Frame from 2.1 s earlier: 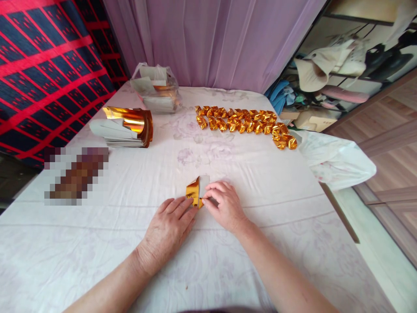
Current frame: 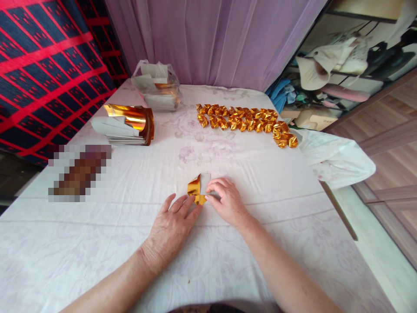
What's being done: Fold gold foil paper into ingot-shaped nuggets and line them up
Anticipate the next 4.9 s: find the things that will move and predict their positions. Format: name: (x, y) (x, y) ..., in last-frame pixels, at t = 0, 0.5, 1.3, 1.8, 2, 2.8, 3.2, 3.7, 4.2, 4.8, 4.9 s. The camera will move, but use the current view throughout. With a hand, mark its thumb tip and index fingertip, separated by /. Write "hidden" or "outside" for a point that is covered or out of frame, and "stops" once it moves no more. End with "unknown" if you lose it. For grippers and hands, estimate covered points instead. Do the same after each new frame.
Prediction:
gold foil paper sheet: (197, 190) (198, 190) (198, 189) (204, 188) (207, 186) (202, 184) (200, 184) stops
left hand: (193, 215)/(200, 208) (192, 215)/(200, 206) (192, 215)/(200, 208) (190, 210)/(196, 207) (193, 199)/(193, 199) (193, 194)/(195, 187) (196, 200)/(198, 192) (200, 210)/(203, 196) (201, 210)/(207, 196) stops
right hand: (208, 195)/(206, 194) (203, 198)/(205, 194) (208, 195)/(204, 192) (223, 187)/(212, 177) (227, 189)/(213, 179) (219, 192)/(209, 189) (214, 195)/(207, 195) (213, 193)/(211, 195) (213, 193)/(210, 194) (213, 193)/(209, 191) (213, 194)/(209, 190)

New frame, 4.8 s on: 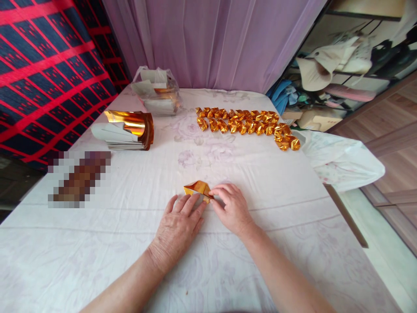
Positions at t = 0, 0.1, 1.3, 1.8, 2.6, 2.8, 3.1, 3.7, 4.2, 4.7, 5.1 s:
left hand: (200, 216)/(205, 203) (200, 216)/(206, 203) (200, 216)/(206, 202) (201, 215)/(206, 201) (201, 215)/(207, 203) (200, 216)/(205, 204) (196, 216)/(201, 206) (183, 198)/(188, 189) (184, 197)/(189, 188) (187, 199)/(190, 194) (191, 202)/(190, 195)
right hand: (213, 198)/(209, 196) (213, 199)/(209, 195) (214, 196)/(208, 196) (208, 196)/(208, 196) (212, 195)/(209, 195) (213, 196)/(208, 195) (213, 195)/(209, 196) (211, 195)/(207, 197) (207, 207)/(206, 196) (211, 197)/(209, 197) (210, 202)/(206, 200)

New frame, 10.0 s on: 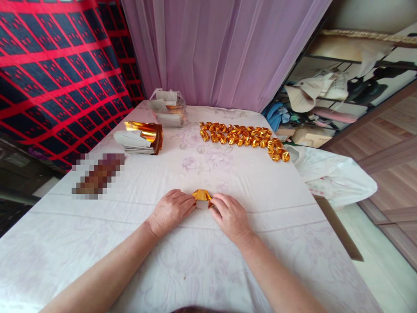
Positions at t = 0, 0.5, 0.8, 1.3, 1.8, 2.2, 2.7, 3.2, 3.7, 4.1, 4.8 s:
left hand: (195, 205)/(196, 203) (192, 203)/(193, 199) (191, 200)/(190, 198) (190, 199)/(189, 199) (191, 195)/(188, 199) (191, 195)/(188, 199) (191, 195)/(187, 200) (191, 194)/(187, 199) (190, 194)/(187, 198) (191, 195)/(196, 193) (194, 196)/(196, 193)
right hand: (213, 205)/(210, 202) (213, 205)/(206, 205) (213, 203)/(208, 202) (213, 201)/(211, 204) (212, 196)/(212, 200) (212, 195)/(213, 199) (211, 194)/(214, 199) (211, 194)/(214, 199) (214, 195)/(214, 197) (214, 196)/(207, 193) (203, 195)/(207, 195)

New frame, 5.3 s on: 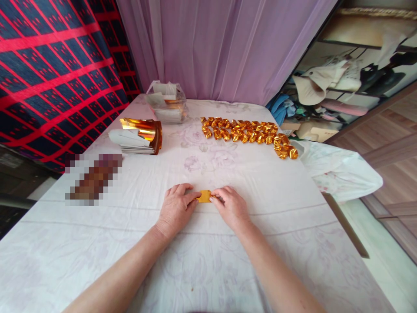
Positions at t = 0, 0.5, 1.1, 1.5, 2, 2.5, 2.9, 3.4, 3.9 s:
left hand: (195, 199)/(201, 195) (190, 198)/(200, 195) (189, 198)/(200, 196) (189, 199)/(199, 196) (201, 208)/(207, 200) (199, 208)/(206, 201) (201, 210)/(206, 201) (200, 210)/(206, 201) (190, 204)/(196, 199)
right hand: (213, 197)/(211, 197) (220, 198)/(211, 195) (214, 200)/(208, 190) (206, 207)/(207, 189) (205, 208)/(207, 188) (209, 209)/(209, 190) (216, 212)/(216, 191) (210, 213)/(211, 192) (211, 209)/(210, 193)

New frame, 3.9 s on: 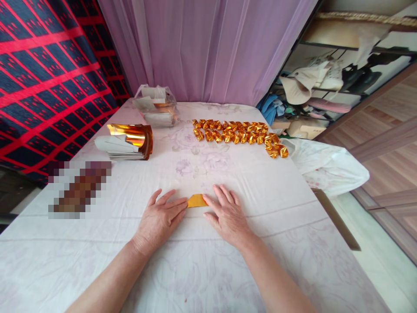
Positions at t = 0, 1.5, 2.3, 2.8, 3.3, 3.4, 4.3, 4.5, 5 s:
left hand: (183, 210)/(188, 204) (193, 215)/(199, 203) (198, 220)/(203, 206) (195, 220)/(199, 204) stops
right hand: (204, 213)/(203, 197) (208, 205)/(203, 196) (210, 205)/(204, 197) (212, 204)/(207, 195) stops

